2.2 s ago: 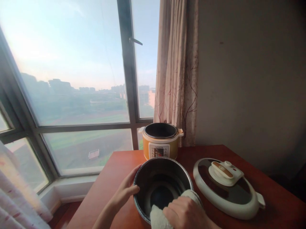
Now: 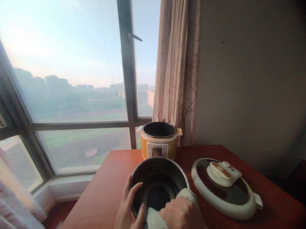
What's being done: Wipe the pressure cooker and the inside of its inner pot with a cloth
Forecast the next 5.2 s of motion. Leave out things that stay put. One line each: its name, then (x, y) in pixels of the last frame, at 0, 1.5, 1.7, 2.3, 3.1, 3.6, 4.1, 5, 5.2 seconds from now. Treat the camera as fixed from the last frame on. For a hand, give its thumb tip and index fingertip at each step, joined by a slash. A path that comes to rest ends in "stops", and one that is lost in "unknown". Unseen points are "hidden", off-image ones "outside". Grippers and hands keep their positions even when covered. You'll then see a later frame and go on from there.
left hand: (140, 200)/(141, 185) (142, 199)/(142, 186) (143, 207)/(146, 193) (138, 192)/(140, 189) (145, 203)/(145, 194) (136, 190)/(138, 189) (138, 186)/(140, 184) (140, 185)/(143, 181) (140, 180)/(143, 175)
right hand: (167, 209)/(168, 222) (170, 211)/(172, 222) (168, 214)/(171, 222) (171, 219)/(175, 220) (167, 210)/(169, 218) (162, 215)/(168, 220) (161, 215)/(167, 219) (171, 215)/(175, 220) (170, 213)/(176, 220)

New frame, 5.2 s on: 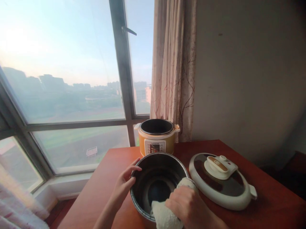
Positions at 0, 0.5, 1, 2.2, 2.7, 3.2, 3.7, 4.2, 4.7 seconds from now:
left hand: (138, 177)/(141, 172) (145, 198)/(146, 186) (137, 190)/(143, 180) (138, 192)/(142, 187) (137, 179)/(142, 171) (147, 199)/(146, 188) (142, 196)/(146, 193) (137, 183)/(141, 179) (141, 193)/(142, 183)
right hand: (167, 207)/(173, 213) (167, 207)/(172, 213) (169, 210)/(171, 213) (158, 219)/(166, 210) (169, 210)/(173, 213) (167, 208)/(171, 211) (159, 216)/(168, 210) (166, 214)/(172, 212) (168, 203)/(169, 210)

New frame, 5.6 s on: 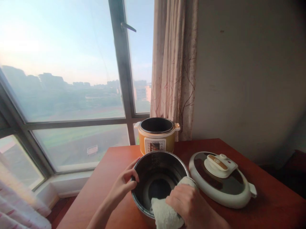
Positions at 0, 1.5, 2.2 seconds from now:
left hand: (137, 186)/(139, 185) (134, 185)/(134, 184) (139, 197)/(137, 185)
right hand: (167, 212)/(171, 209) (166, 215)/(168, 211) (163, 202)/(164, 212)

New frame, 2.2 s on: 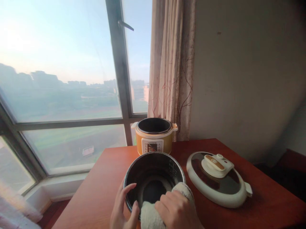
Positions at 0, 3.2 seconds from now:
white cloth: (164, 209) (168, 182)
left hand: (136, 200)/(134, 187) (174, 172)/(175, 170)
right hand: (160, 204)/(161, 214) (181, 177)/(179, 170)

